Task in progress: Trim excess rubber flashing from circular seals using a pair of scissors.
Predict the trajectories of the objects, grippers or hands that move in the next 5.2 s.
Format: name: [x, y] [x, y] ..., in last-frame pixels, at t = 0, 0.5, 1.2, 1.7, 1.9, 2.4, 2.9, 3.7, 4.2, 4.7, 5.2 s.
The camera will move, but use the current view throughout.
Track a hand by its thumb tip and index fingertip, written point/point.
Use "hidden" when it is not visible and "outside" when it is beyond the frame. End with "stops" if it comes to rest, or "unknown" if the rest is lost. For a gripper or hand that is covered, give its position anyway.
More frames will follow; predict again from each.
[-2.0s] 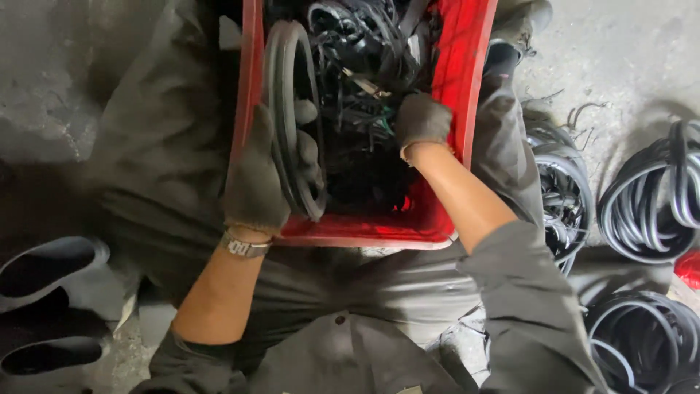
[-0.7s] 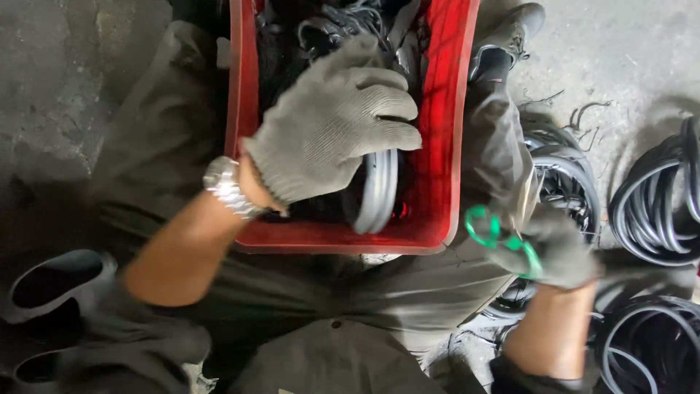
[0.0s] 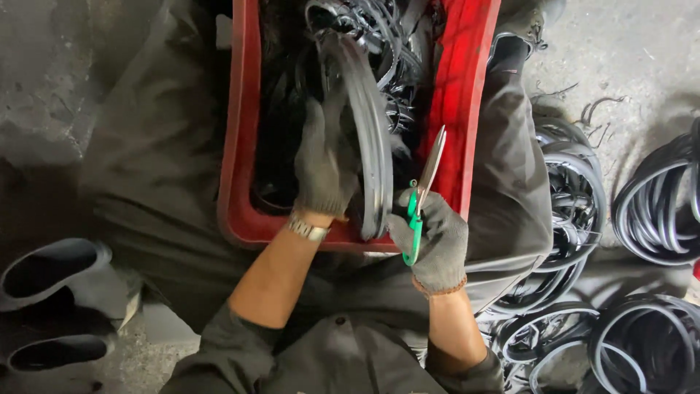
dark gray rubber ring seal: [367, 129] [415, 102] [450, 108] [433, 116] [433, 118] [421, 116] [428, 120] [427, 122] [424, 122] [433, 123] [414, 122]
green-handled scissors: [420, 197] [462, 192] [438, 222] [435, 212] [437, 213] [433, 224] [434, 240] [433, 235] [432, 225] [452, 198] [435, 220]
left hand: [312, 109]/[347, 82] [389, 84]/[426, 60] [429, 95]/[454, 85] [408, 89]/[435, 79] [409, 89]/[436, 81] [381, 70]/[431, 70] [392, 83]/[436, 96] [392, 84]/[436, 98] [394, 87]/[436, 100] [402, 98]/[442, 108] [383, 93]/[427, 100]
right hand: [390, 222]/[402, 203] [431, 213]/[444, 201] [416, 240]/[459, 227] [420, 230]/[452, 215] [421, 230]/[452, 217] [424, 242]/[437, 235] [423, 258]/[448, 241] [422, 251]/[444, 237] [419, 243]/[433, 235] [449, 208]/[451, 198] [421, 242]/[452, 222]

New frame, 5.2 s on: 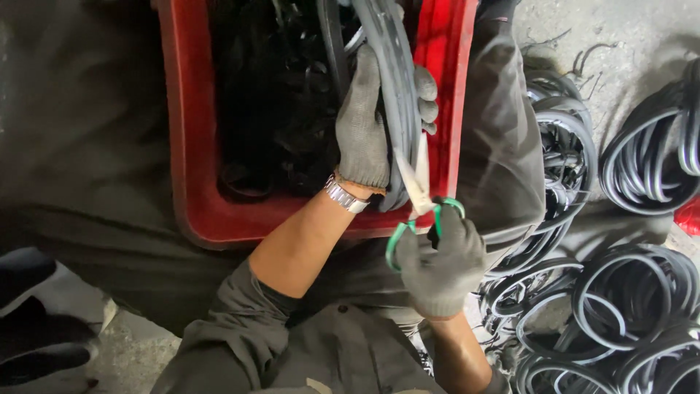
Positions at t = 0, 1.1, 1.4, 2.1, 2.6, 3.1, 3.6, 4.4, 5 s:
dark gray rubber ring seal: [398, 92] [396, 91] [391, 95] [385, 68] [384, 68] [381, 68] [382, 69] [385, 65] [382, 71]
green-handled scissors: [422, 202] [417, 187] [417, 207] [404, 197] [402, 191] [402, 184] [404, 188] [406, 168] [414, 188]
left hand: [359, 56]/[414, 63] [358, 51]/[408, 58] [338, 27]/[390, 13] [340, 18]/[397, 35] [334, 26]/[386, 26] [338, 24]/[389, 30] [338, 26]/[393, 43] [343, 29]/[394, 31] [325, 8]/[394, 19]
right hand: [407, 227]/[441, 204] [404, 210]/[433, 194] [408, 225]/[430, 205] [393, 217]/[418, 202] [392, 212]/[420, 194] [389, 205]/[414, 193] [391, 207]/[417, 190] [391, 193]/[421, 173] [405, 207]/[423, 190]

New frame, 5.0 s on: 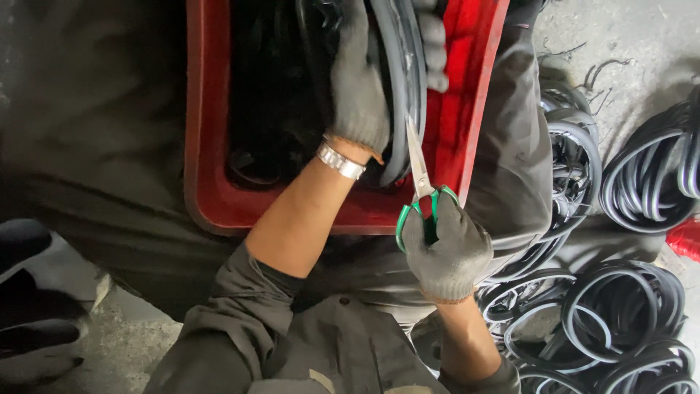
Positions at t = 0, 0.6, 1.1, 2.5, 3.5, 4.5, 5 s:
dark gray rubber ring seal: [405, 66] [419, 67] [408, 69] [399, 77] [413, 76] [420, 65] [422, 63]
green-handled scissors: [423, 188] [426, 184] [422, 178] [426, 198] [428, 191] [432, 163] [446, 131]
left hand: outside/[422, 13] [377, 16]/[439, 45] [363, 23]/[429, 8] [350, 22]/[407, 23] [368, 18]/[436, 54] [384, 15]/[441, 62] [392, 27]/[437, 61]
right hand: [413, 206]/[432, 191] [407, 205]/[441, 185] [401, 199]/[433, 182] [419, 219]/[437, 195] [414, 215]/[442, 201] [418, 189]/[446, 178] [434, 156]/[463, 166]

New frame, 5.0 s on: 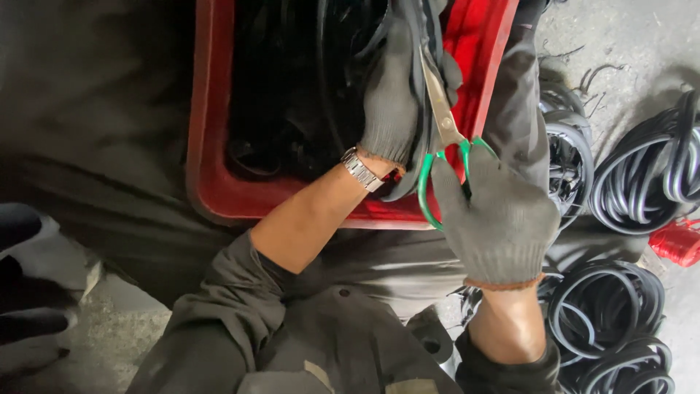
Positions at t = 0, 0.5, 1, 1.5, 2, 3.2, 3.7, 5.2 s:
dark gray rubber ring seal: [427, 68] [438, 98] [418, 96] [413, 101] [415, 66] stops
green-handled scissors: [450, 134] [478, 97] [467, 155] [436, 198] [425, 197] [423, 173] [428, 176] [427, 167]
left hand: [400, 31]/[441, 68] [418, 59]/[446, 44] [383, 41]/[429, 56] [356, 13]/[417, 2] [378, 6]/[436, 24] [377, 15]/[438, 41] [380, 20]/[438, 38] [381, 21]/[439, 50]
right hand: [437, 158]/[465, 169] [478, 115]/[482, 113] [465, 172]/[453, 175] [405, 210]/[420, 193] [413, 219]/[434, 205] [407, 195]/[438, 179] [413, 199]/[443, 183] [411, 190]/[445, 170]

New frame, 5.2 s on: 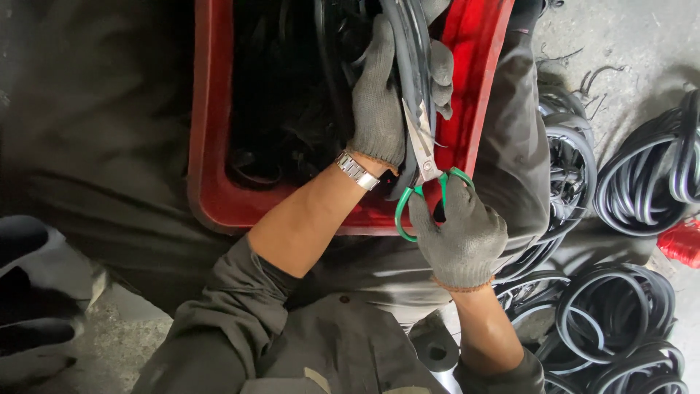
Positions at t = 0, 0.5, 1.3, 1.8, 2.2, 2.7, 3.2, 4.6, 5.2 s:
dark gray rubber ring seal: [413, 74] [417, 75] [439, 81] [432, 79] [431, 75] [430, 64] [416, 102] [397, 65] [395, 65]
green-handled scissors: [429, 171] [439, 173] [432, 211] [429, 192] [432, 173] [433, 150] [445, 153] [404, 164] [406, 163]
left hand: [378, 29]/[436, 55] [386, 31]/[437, 59] [405, 38]/[459, 78] [406, 38]/[454, 35] [403, 46]/[449, 27] [403, 48]/[448, 28] [380, 32]/[443, 37] [361, 29]/[412, 46] [361, 31]/[412, 42]
right hand: [413, 194]/[447, 173] [427, 197]/[453, 185] [417, 229]/[440, 221] [414, 208]/[438, 204] [415, 194]/[440, 185] [422, 171]/[447, 166] [450, 171]/[451, 162] [387, 189]/[423, 168] [394, 184]/[420, 173]

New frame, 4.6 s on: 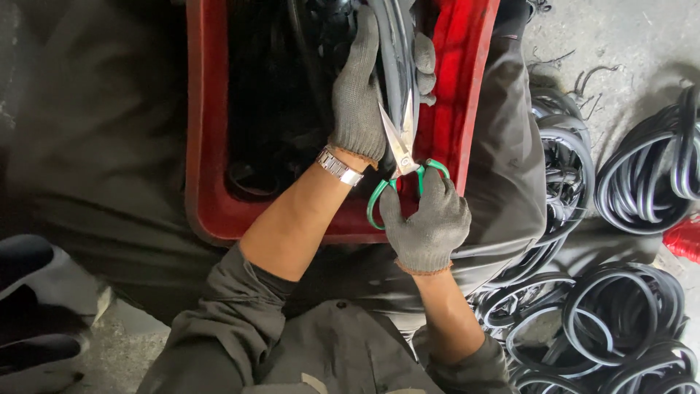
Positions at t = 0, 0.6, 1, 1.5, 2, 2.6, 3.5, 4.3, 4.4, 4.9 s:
dark gray rubber ring seal: [397, 61] [395, 62] [402, 69] [408, 71] [405, 67] [404, 74] [403, 70] [408, 65] [410, 64] [425, 78]
green-handled scissors: [405, 163] [407, 162] [420, 176] [434, 183] [411, 170] [434, 187] [419, 183] [420, 172] [422, 166] [480, 124]
left hand: [360, 25]/[413, 42] [360, 27]/[412, 38] [369, 19]/[421, 52] [374, 13]/[427, 47] [369, 25]/[423, 52] [356, 14]/[426, 40] [359, 23]/[428, 34] [370, 30]/[432, 43] [373, 34]/[437, 48] [391, 39]/[449, 65]
right hand: [388, 188]/[424, 167] [394, 183]/[421, 172] [422, 194]/[419, 179] [425, 207]/[442, 188] [395, 191]/[425, 178] [423, 208]/[442, 190] [404, 202]/[432, 189] [404, 191]/[434, 178] [407, 188]/[436, 179] [481, 143]/[460, 138]

